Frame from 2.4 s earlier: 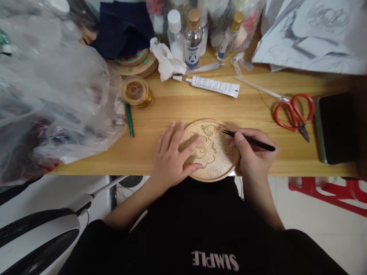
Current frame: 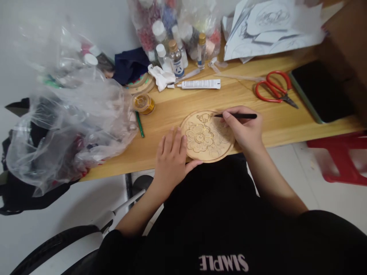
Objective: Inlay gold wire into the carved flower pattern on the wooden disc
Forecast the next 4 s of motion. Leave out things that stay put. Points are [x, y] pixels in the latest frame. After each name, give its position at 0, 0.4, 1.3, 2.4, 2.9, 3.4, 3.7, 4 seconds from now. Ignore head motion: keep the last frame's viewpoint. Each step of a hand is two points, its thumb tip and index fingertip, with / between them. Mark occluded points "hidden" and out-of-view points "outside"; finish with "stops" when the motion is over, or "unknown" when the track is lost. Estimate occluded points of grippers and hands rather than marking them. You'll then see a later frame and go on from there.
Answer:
black tweezers: [236, 115] [237, 116] [238, 117] [237, 116] [249, 114] [246, 114] stops
left hand: [204, 162]/[189, 137] [198, 153]/[186, 139] [214, 163]/[197, 136] [229, 156]/[211, 131] [205, 156]/[208, 138] [221, 144]/[209, 119] stops
right hand: [223, 113]/[222, 116] [224, 115]/[224, 118] [225, 114]/[223, 116] [224, 115]/[221, 116] [236, 108]/[234, 111] [232, 110]/[231, 111] stops

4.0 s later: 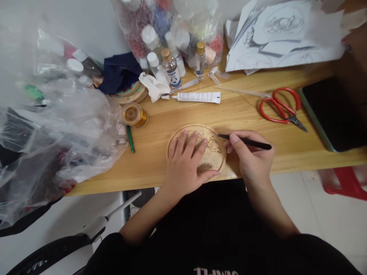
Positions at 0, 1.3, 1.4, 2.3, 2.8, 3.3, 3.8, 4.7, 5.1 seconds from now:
black tweezers: [245, 141] [237, 141] [236, 141] [225, 150] [222, 154] [218, 156] [217, 156] [225, 144] [225, 144]
left hand: [218, 171]/[207, 140] [208, 179]/[209, 148] [208, 178]/[209, 147] [209, 178]/[207, 150] [209, 179]/[208, 150] [209, 176]/[206, 151] stops
right hand: [229, 135]/[229, 135] [221, 140]/[220, 132] [221, 140]/[219, 134] [213, 150]/[208, 143] [211, 151]/[206, 145] [209, 154]/[204, 146] [209, 153]/[204, 144] [210, 145]/[206, 139] [209, 144]/[205, 140]

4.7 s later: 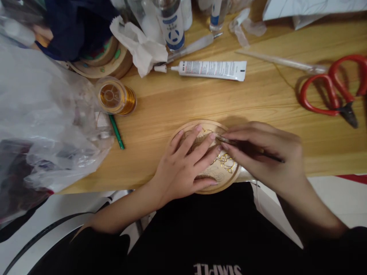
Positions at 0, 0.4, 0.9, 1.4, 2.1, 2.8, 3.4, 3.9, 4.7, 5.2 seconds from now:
black tweezers: [251, 149] [251, 149] [245, 157] [236, 162] [240, 163] [257, 157] [253, 154] stops
right hand: [225, 146]/[222, 140] [225, 146]/[221, 141] [223, 147]/[221, 146] [221, 150]/[218, 148] [223, 152]/[221, 148] [230, 148]/[228, 145] [227, 147]/[223, 145] stops

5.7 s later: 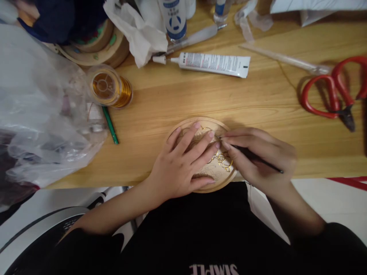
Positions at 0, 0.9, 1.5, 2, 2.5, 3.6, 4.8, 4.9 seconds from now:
black tweezers: [251, 155] [251, 156] [282, 146] [282, 143] [283, 143] hidden [277, 144] [278, 145]
left hand: [216, 180]/[218, 145] [217, 191]/[217, 145] [216, 185]/[218, 145] [213, 186]/[217, 150] [213, 197]/[220, 156] [144, 114]/[148, 111] unknown
right hand: [226, 149]/[222, 145] [227, 149]/[221, 146] [243, 137]/[248, 130] [245, 134]/[249, 131] [248, 133]/[250, 131] unknown

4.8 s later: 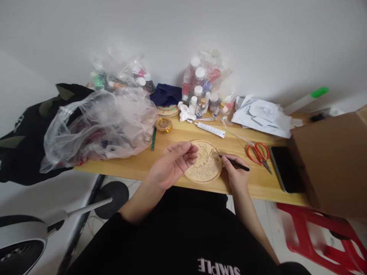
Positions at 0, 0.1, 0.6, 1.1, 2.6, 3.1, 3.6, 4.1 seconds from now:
left hand: [194, 144]/[189, 149] [198, 147]/[191, 151] [206, 153]/[196, 163] [210, 157]/[203, 161] [210, 168]/[204, 180] [206, 162]/[193, 176] [135, 181]/[135, 189] [139, 199]/[135, 196]

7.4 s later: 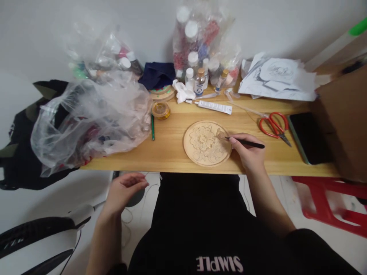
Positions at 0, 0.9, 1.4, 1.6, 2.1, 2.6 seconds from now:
left hand: [151, 180]/[144, 178] [209, 175]/[202, 163] [218, 181]/[210, 167] [223, 189]/[215, 168] [226, 184]/[222, 176] [221, 183]/[220, 169]

